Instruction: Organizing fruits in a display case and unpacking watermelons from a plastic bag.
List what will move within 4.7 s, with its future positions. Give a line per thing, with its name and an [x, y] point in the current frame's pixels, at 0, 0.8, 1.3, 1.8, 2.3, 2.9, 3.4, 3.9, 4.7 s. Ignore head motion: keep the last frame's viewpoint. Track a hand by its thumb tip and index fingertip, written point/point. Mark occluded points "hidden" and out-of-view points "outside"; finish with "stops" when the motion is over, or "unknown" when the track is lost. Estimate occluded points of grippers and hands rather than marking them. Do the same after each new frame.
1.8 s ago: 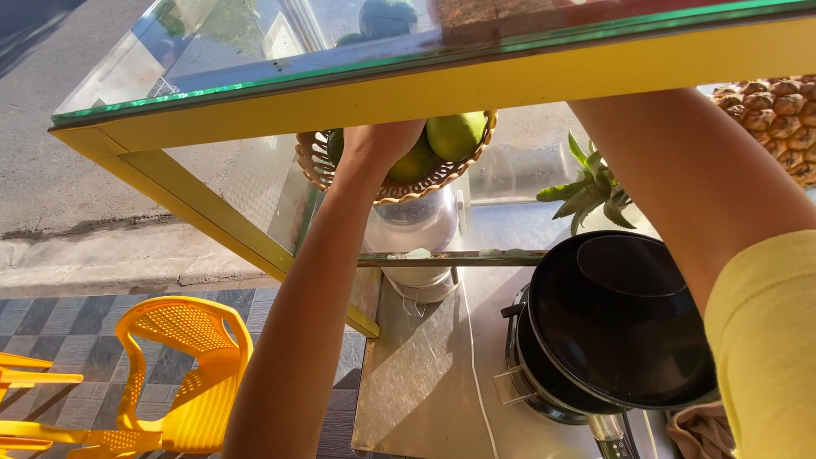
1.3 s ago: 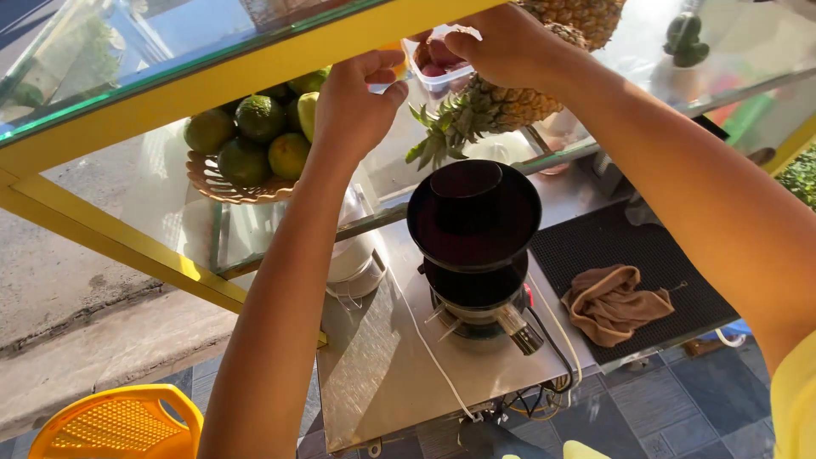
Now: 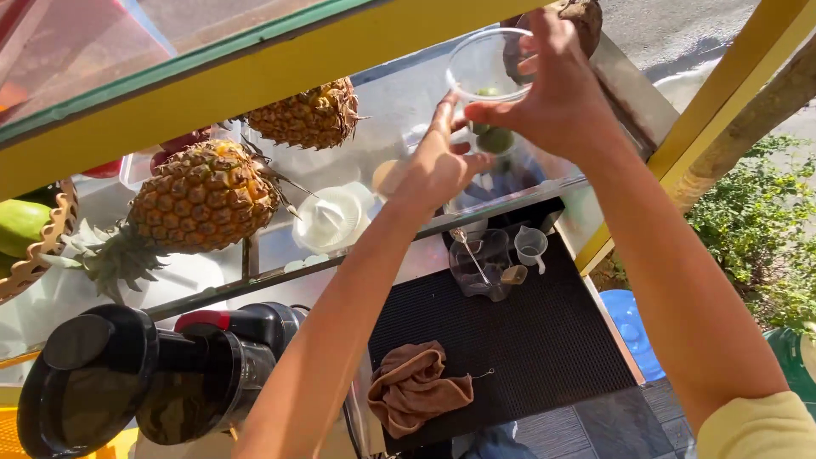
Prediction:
pineapple with green crown: [198, 198] [198, 198] [209, 201] [222, 194] [220, 205] [248, 181] [260, 155] [250, 155] [250, 155]
second pineapple: [303, 112] [319, 127] [336, 124] [286, 127] [220, 49] [202, 36] [202, 36] [202, 36] hidden
clear plastic cup with green fruit: [491, 99] hidden hidden hidden [599, 87] [599, 87] [599, 87] [599, 87] [362, 171]
left hand: [491, 159]/[454, 91] [262, 193]/[226, 168] [210, 234]/[169, 232] [144, 180]/[177, 175] [173, 193]/[189, 186] [247, 182]/[161, 164] [276, 148]/[239, 121] [355, 150]/[348, 123] [275, 155]/[277, 126]
right hand: [468, 119]/outside [269, 142]/[226, 94] [294, 126]/[275, 52] [264, 94]/[273, 55] [229, 73]/[258, 22] [248, 140]/[241, 122] [253, 135]/[251, 124] [401, 126]/[399, 71] [361, 200]/[348, 193]

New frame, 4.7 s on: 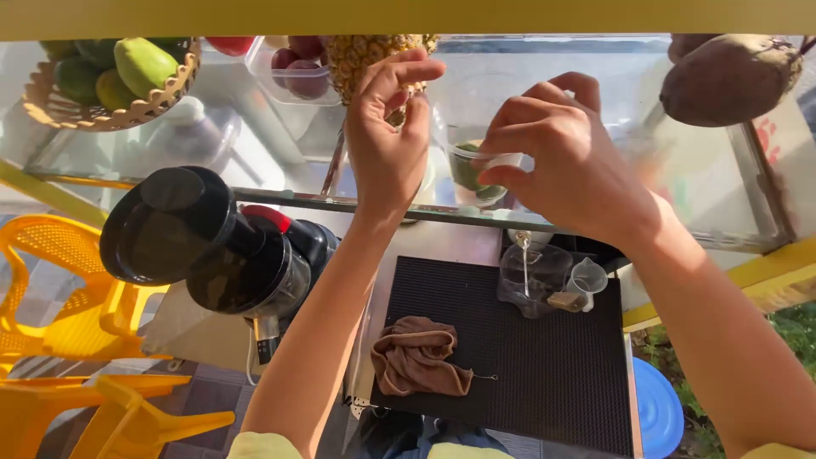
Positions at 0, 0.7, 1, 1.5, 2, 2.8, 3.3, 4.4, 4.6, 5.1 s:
clear plastic cup with green fruit: [482, 147] [336, 127] [274, 118] [274, 118] hidden hidden hidden hidden hidden hidden
left hand: [419, 99]/[437, 71] [195, 151]/[182, 130] [223, 231]/[177, 181] outside outside outside unknown

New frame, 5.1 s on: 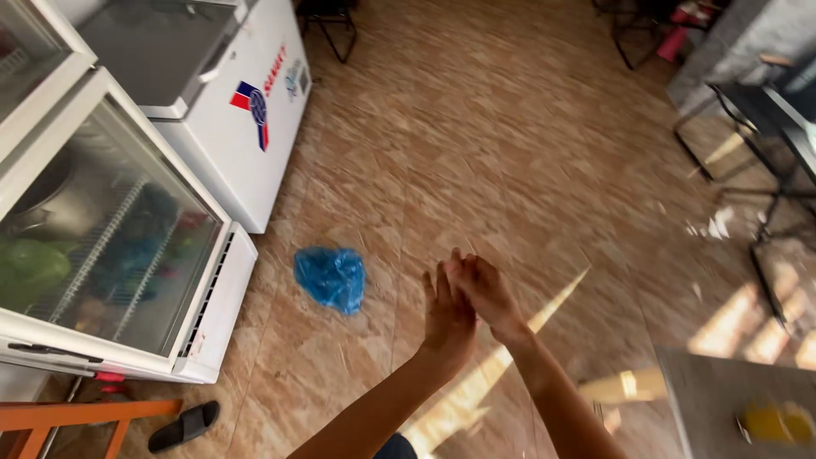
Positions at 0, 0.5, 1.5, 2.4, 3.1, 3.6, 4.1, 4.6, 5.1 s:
left hand: [470, 310]/[467, 261] [425, 108]/[421, 69] outside outside outside outside outside outside outside
right hand: [456, 267]/[456, 270] [411, 83]/[415, 86] outside outside outside outside outside outside outside

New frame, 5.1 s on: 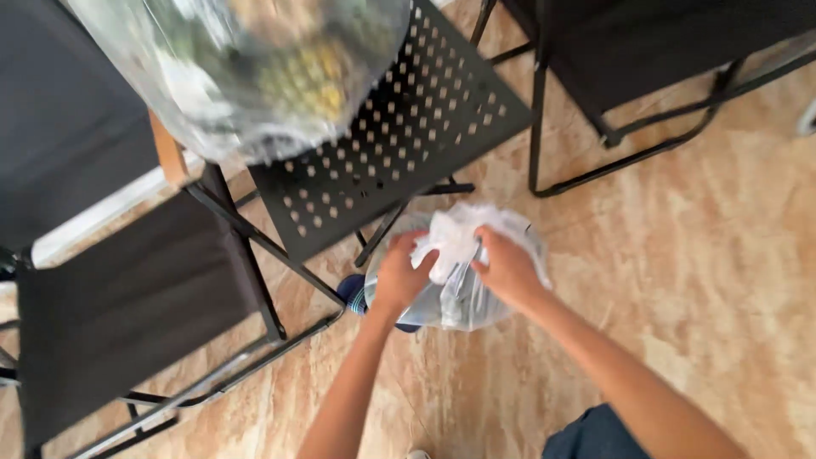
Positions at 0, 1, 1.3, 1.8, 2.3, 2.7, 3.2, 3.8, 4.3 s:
translucent white plastic bag of watermelons: [456, 274] [456, 286] [463, 283] [467, 294] [462, 287] [460, 279] [459, 286] stops
left hand: [437, 255]/[423, 234] [447, 242]/[449, 236] [447, 263]/[452, 238] [474, 272]/[474, 256] [434, 250]/[442, 252] [460, 272]/[444, 247] [451, 274]/[441, 260] [451, 278]/[453, 264] [451, 287]/[456, 270]
right hand: [472, 266]/[480, 237] [484, 265]/[477, 262] [503, 246]/[491, 227] [481, 294]/[499, 301] [499, 265]/[500, 278] [519, 237]/[506, 224] [475, 255]/[474, 248] [485, 260]/[475, 251] [487, 270]/[487, 257]

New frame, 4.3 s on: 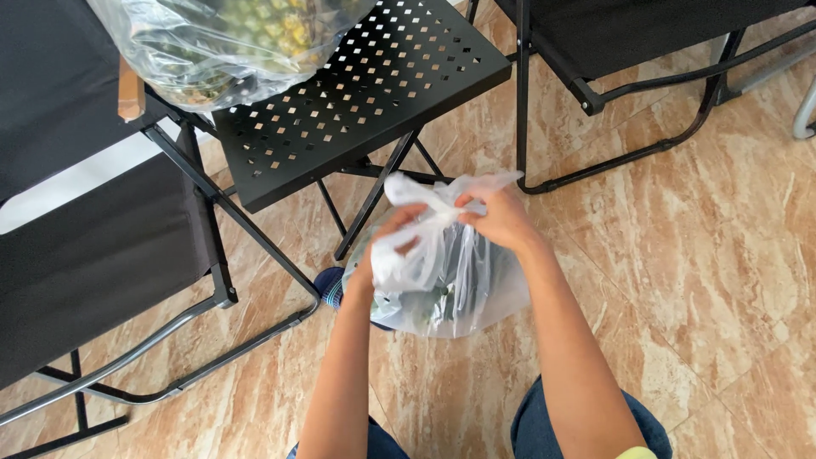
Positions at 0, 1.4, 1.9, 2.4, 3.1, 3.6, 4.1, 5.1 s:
translucent white plastic bag of watermelons: [440, 268] [442, 269] [440, 277] [443, 276] [429, 290] [422, 287] [444, 272] [451, 259]
left hand: [421, 237]/[426, 217] [402, 217]/[398, 210] [412, 227]/[400, 221] [455, 266]/[441, 211] [386, 278]/[385, 279] [371, 287]/[366, 301] [413, 269]/[412, 248] [445, 319]/[428, 276]
right hand: [461, 219]/[461, 205] [479, 198]/[474, 192] [541, 171]/[548, 155] [537, 168]/[533, 144] [445, 265]/[471, 233] [499, 286]/[498, 231] [472, 240]/[465, 222] [504, 205]/[498, 211]

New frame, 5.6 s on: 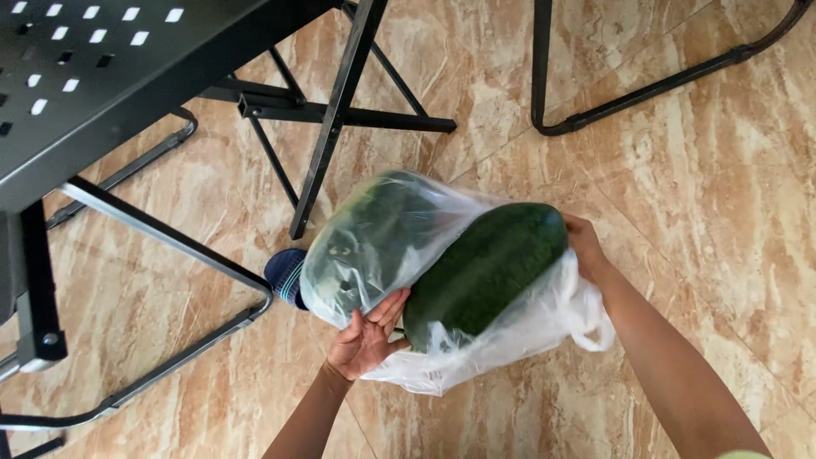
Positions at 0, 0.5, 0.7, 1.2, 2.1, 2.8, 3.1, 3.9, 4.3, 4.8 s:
translucent white plastic bag of watermelons: [433, 280] [416, 295] [416, 295] [416, 295] [416, 295] [416, 295] [416, 295] [416, 295] [416, 295] hidden
long dark green watermelon: [485, 274] [487, 278] [476, 272] [477, 265] [456, 277] [582, 379] [580, 371] hidden hidden hidden
left hand: [352, 309]/[399, 292] [402, 324]/[411, 316] [395, 311]/[413, 312] [412, 330]/[416, 333] [368, 302]/[416, 310] [333, 382]/[439, 397] [45, 384]/[283, 256] unknown
right hand: [548, 229]/[541, 218] [562, 189]/[551, 184] [549, 198]/[536, 200] [548, 192]/[540, 187] [568, 215]/[536, 215] outside/[769, 252] outside unknown

